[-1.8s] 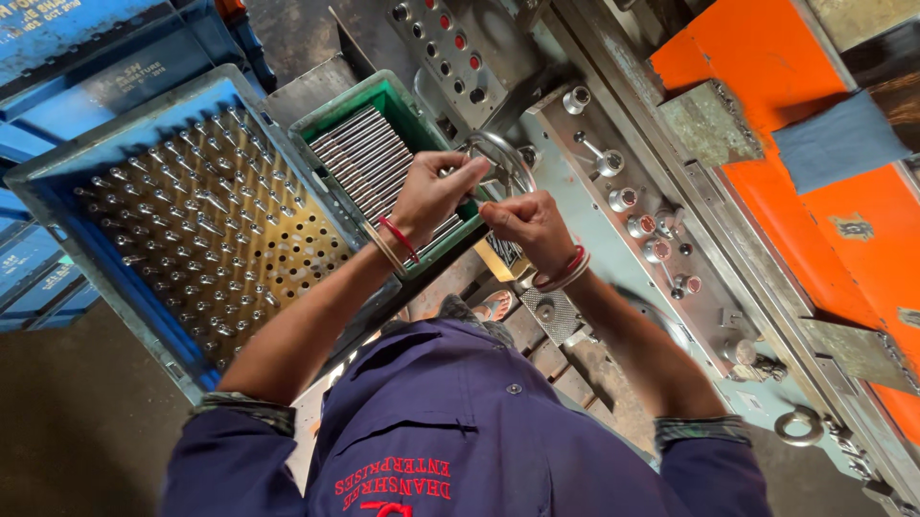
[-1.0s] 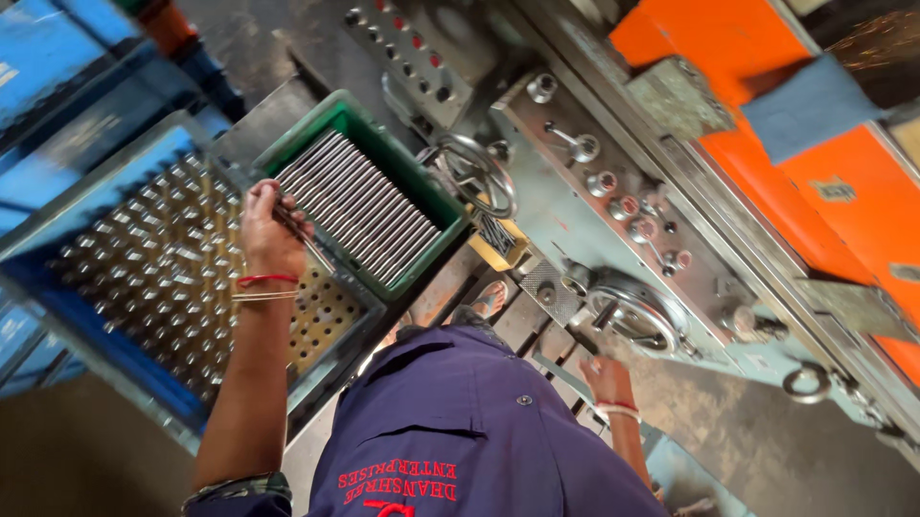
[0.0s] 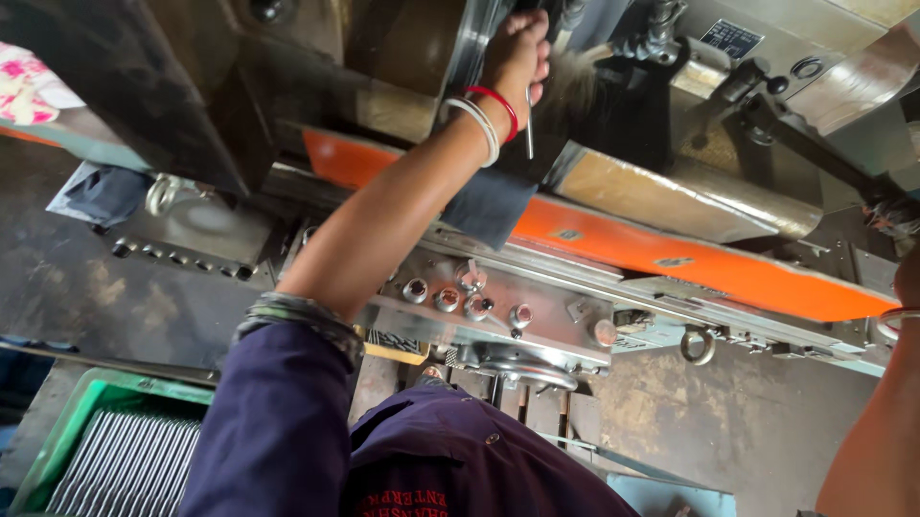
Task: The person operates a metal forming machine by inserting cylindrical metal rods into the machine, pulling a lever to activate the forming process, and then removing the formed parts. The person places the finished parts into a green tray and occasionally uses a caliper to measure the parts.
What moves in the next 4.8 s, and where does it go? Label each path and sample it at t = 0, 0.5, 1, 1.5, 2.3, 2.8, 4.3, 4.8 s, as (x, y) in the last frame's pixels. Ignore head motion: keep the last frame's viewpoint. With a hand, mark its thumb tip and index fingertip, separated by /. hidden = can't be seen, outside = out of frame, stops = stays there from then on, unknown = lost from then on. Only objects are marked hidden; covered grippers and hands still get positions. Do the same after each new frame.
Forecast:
steel rod: (528, 122) hidden hidden hidden hidden (577, 117) (569, 115) (578, 106)
steel rod: hidden hidden hidden hidden (583, 53) (583, 53) (571, 45) (547, 64)
small metal clamp with screw: hidden hidden hidden hidden hidden (535, 49) (528, 48) (524, 67)
left hand: (547, 17)/(547, 20) (571, 81)/(571, 85) (577, 98)/(573, 104) (581, 125)/(574, 130) (583, 69)/(584, 76) (566, 20)/(572, 34) (537, 14)/(558, 34) (540, 41)/(554, 46)
right hand: (884, 216)/(887, 213) (910, 196)/(902, 195) (909, 188)/(903, 182) (892, 190)/(898, 194) (910, 186)/(899, 184) outside/(917, 243) (919, 212)/(914, 224) (896, 220)/(890, 234)

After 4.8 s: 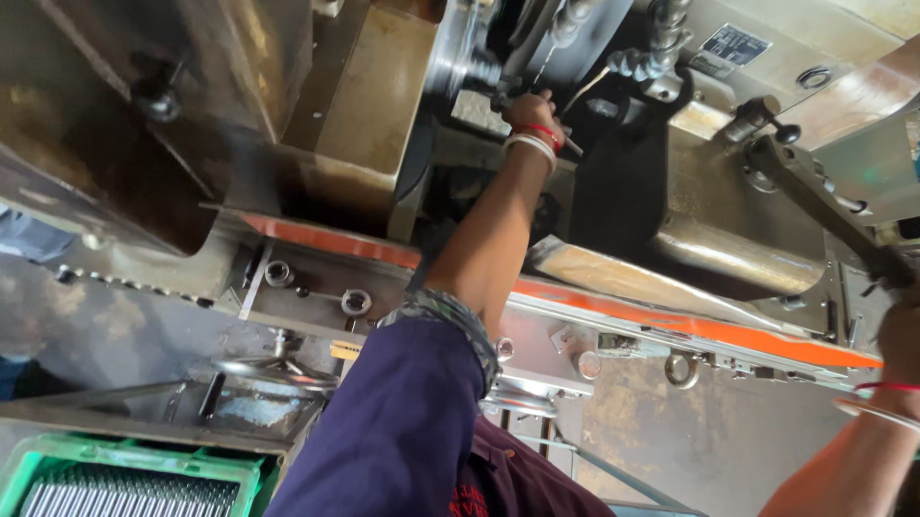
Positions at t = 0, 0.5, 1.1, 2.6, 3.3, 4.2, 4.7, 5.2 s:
steel rod: (566, 141) (541, 109) (550, 89) hidden hidden hidden hidden hidden
steel rod: (532, 109) (513, 108) (535, 101) (74, 462) outside outside outside outside
small metal clamp with screw: (506, 98) (488, 92) (488, 99) (79, 432) outside outside outside (43, 497)
left hand: (525, 67)/(541, 73) (518, 64)/(519, 67) (514, 58)/(516, 53) (67, 402)/(100, 420) (21, 511)/outside outside outside outside

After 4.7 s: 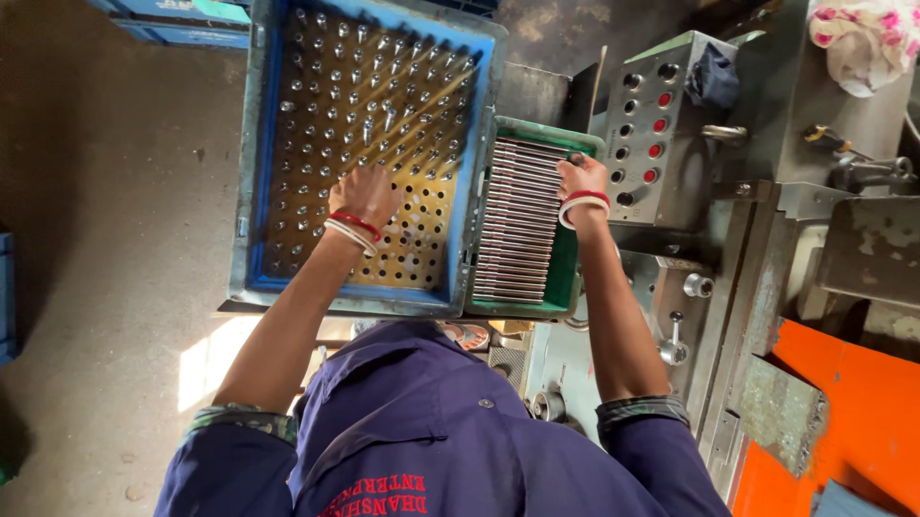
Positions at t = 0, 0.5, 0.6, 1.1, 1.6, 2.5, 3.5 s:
steel rod: hidden hidden (369, 135) (446, 189) (530, 256) (500, 298) (463, 248)
small metal clamp with screw: (574, 159) (572, 195) (570, 205) (531, 216) (557, 292) (561, 300) (483, 214)
left hand: (396, 189)/(385, 188) (368, 148)/(368, 149) (373, 155)/(372, 155) (450, 170)/(417, 169) (526, 200)/(526, 222) (582, 303)/(554, 310) (510, 195)/(511, 197)
right hand: (551, 149)/(558, 143) (556, 186)/(564, 171) (551, 195)/(557, 180) (509, 226)/(519, 212) (549, 290)/(559, 299) (562, 353)/(572, 346) (486, 484)/(480, 507)

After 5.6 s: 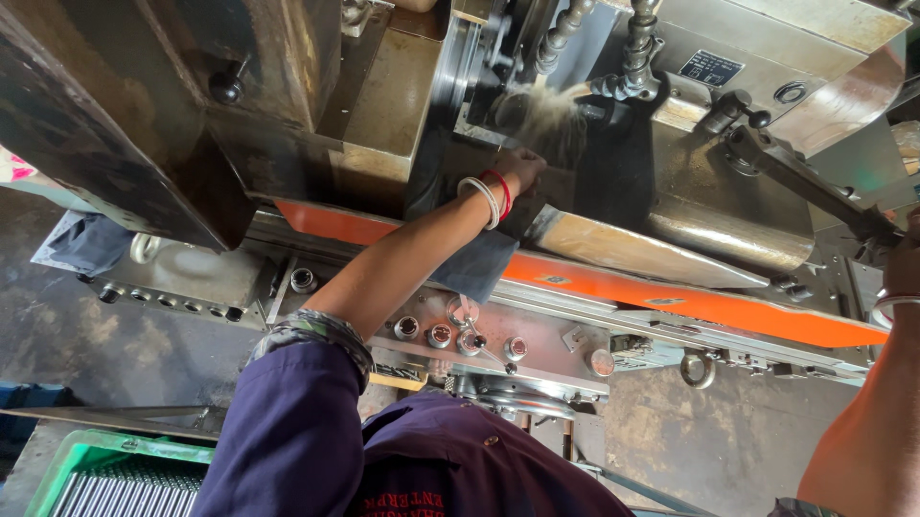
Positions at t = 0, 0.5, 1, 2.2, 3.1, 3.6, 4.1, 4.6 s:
steel rod: hidden (546, 93) (546, 93) (550, 62) (506, 91) (509, 75) (514, 75) (524, 77)
steel rod: hidden hidden (567, 153) (553, 154) (552, 145) (548, 104) stops
small metal clamp with screw: hidden hidden (522, 89) (510, 89) (500, 113) (491, 113) (490, 122) (486, 123)
long dark machine lever: hidden (812, 186) (814, 190) (818, 197) hidden hidden (829, 200) (807, 200)
left hand: (556, 154)/(553, 157) (559, 136)/(555, 147) (555, 57)/(562, 76) (525, 58)/(554, 71) (524, 87)/(529, 94) (512, 78)/(510, 76) (504, 80)/(524, 76) (504, 78)/(507, 73)

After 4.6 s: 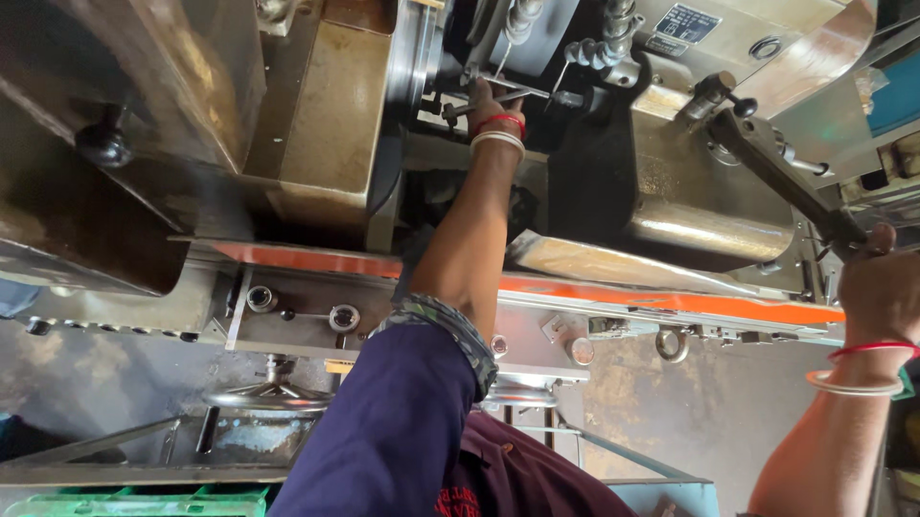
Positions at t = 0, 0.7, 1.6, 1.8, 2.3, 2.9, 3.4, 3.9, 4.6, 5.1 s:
steel rod: (500, 99) (501, 99) (327, 290) (262, 363) outside outside outside outside outside (438, 499)
small metal clamp with screw: (451, 113) (449, 113) (294, 238) (238, 284) (266, 455) (231, 504) (256, 508) outside (309, 494) (410, 456)
small flat metal gauge: (555, 329) (555, 329) (547, 343) (535, 357) (366, 492) outside outside (532, 386) (546, 345) (546, 345)
right hand: (866, 243)/(879, 250) (879, 241)/(876, 283) (532, 336)/(538, 329) (519, 375)/(529, 350) (397, 493)/(378, 488) outside outside (528, 371)/(531, 370) (614, 451)/(620, 437) outside

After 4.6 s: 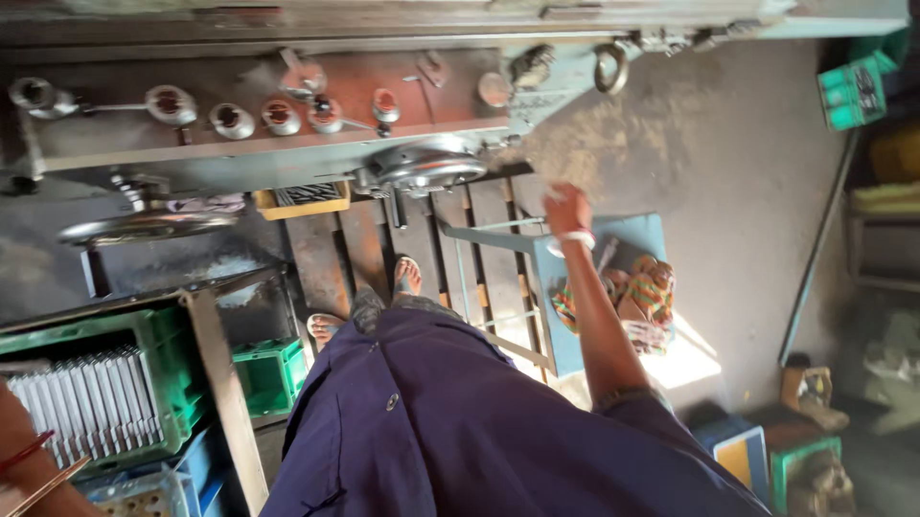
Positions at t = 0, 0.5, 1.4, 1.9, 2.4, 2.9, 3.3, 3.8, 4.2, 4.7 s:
steel rod: (22, 368) (309, 239) (387, 275) (381, 284) (376, 292) (370, 293) (374, 293) (394, 276) (412, 265) (341, 298)
small metal clamp with screw: (159, 269) (270, 208) (303, 223) (305, 240) (295, 243) (290, 243) (292, 245) (313, 233) (332, 231) (248, 264)
silver micrometer: (607, 258) (606, 263) (474, 237) (415, 254) (402, 257) (405, 257) (407, 257) (436, 235) (448, 226) (367, 249)
left hand: (35, 337)/(30, 351) (278, 194)/(262, 215) (316, 219)/(321, 225) (318, 232)/(316, 239) (308, 238)/(307, 257) (305, 240)/(301, 263) (305, 242)/(304, 266) (328, 227)/(326, 253) (346, 223)/(344, 240) (262, 258)/(267, 277)
right hand: (542, 189)/(548, 174) (590, 262)/(602, 267) (498, 214)/(473, 185) (458, 195)/(418, 183) (454, 190)/(408, 195) (451, 190)/(409, 179) (461, 187)/(407, 184) (469, 165)/(429, 176) (474, 150)/(434, 161) (419, 164)/(374, 188)

